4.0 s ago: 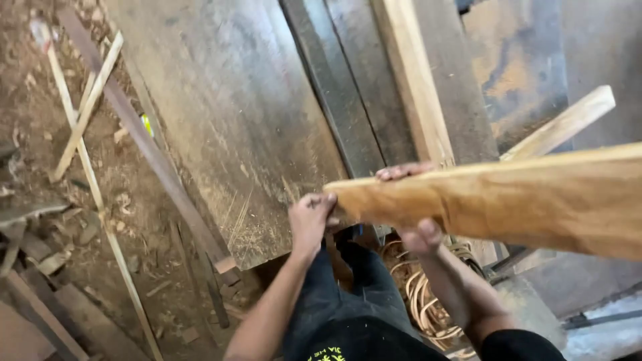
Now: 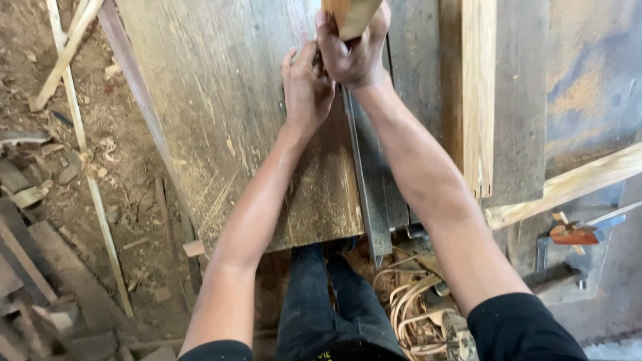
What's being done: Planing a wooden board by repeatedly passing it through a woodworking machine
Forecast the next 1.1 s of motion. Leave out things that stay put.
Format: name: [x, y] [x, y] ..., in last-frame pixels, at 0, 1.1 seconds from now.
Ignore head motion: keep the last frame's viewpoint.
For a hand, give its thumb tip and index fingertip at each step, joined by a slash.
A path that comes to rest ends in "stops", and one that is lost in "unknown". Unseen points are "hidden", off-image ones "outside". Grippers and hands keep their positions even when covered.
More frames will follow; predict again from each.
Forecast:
long light-brown wooden board: [349, 16] outside
left hand: [319, 74]/[328, 57] [317, 66]/[326, 43]
right hand: [326, 13]/[329, 2] outside

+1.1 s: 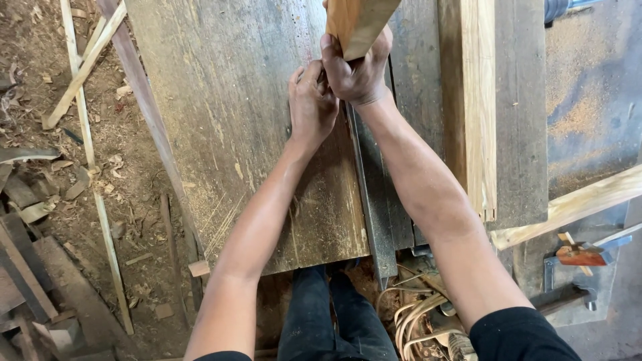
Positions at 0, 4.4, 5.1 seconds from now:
long light-brown wooden board: [356, 24] outside [378, 100]
left hand: [323, 95]/[332, 75] [343, 24]/outside [371, 172]/[327, 131]

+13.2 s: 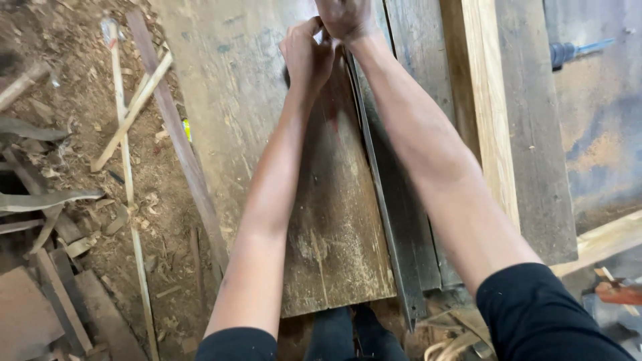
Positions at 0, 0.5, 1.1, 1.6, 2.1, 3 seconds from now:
long light-brown wooden board: hidden [343, 118] [561, 279] [522, 194] [396, 153] [384, 151]
left hand: [329, 41]/[323, 48] [175, 50]/outside [350, 219]/[384, 198] [388, 216]/[361, 185] [375, 191]/[368, 178] [363, 185]/[360, 179]

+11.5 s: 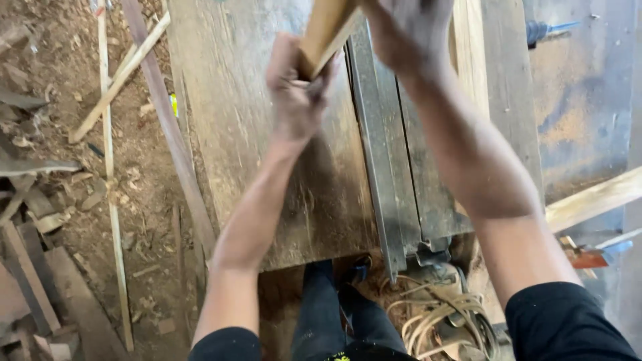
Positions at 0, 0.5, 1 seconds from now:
long light-brown wooden board: [329, 28] [387, 68] [374, 75]
left hand: [340, 60]/[322, 58] [362, 126]/[349, 107] [359, 129]/[350, 116]

